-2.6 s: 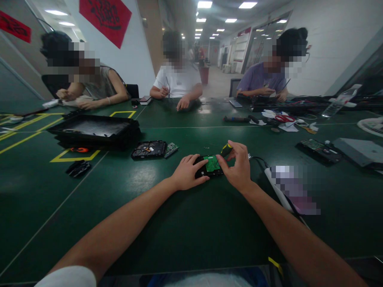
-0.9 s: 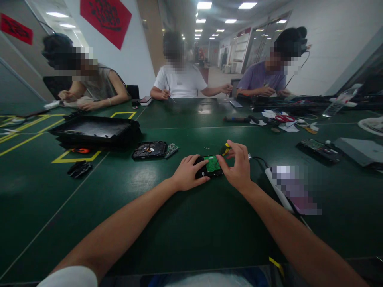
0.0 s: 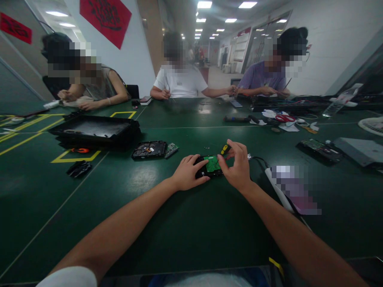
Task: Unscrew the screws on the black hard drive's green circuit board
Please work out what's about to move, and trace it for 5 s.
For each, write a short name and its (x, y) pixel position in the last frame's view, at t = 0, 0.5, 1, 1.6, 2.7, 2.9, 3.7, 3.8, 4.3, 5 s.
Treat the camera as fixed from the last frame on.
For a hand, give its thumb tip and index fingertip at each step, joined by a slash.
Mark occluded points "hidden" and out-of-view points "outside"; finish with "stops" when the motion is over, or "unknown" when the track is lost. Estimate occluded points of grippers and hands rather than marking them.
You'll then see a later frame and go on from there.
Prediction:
yellow and black screwdriver: (225, 150) (227, 148) (225, 145) (224, 148) (219, 146) (224, 147) (219, 144) (219, 142) (216, 148) (219, 149)
right hand: (223, 156)/(229, 139) (223, 155)/(231, 138) (223, 153)/(230, 136) (223, 155)/(230, 137) (222, 143)/(218, 136) (226, 147)/(225, 136) (220, 147)/(219, 134) (218, 147)/(217, 134) (216, 138)/(215, 140) (220, 140)/(218, 142)

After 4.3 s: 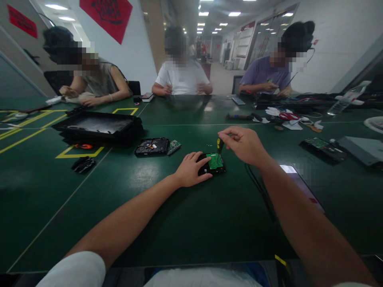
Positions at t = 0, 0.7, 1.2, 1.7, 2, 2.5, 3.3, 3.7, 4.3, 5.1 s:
right hand: (220, 136)/(219, 137) (224, 137)/(222, 140) (226, 140)/(222, 139) (220, 139)/(226, 141) (223, 142)/(216, 142) (222, 141)/(218, 142) (226, 142)/(218, 139) (226, 142)/(218, 142) (229, 142)/(216, 141) (218, 137)/(214, 140)

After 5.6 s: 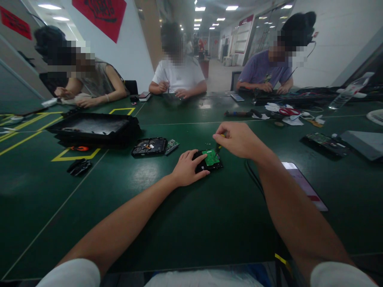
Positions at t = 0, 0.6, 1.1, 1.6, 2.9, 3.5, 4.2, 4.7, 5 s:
right hand: (215, 135)/(218, 138) (214, 136)/(216, 136) (217, 136)/(209, 134) (218, 135)/(213, 132) (216, 137)/(213, 137) (219, 136)/(214, 137) (217, 139)/(220, 139) (216, 133)/(213, 140) (213, 133)/(219, 142)

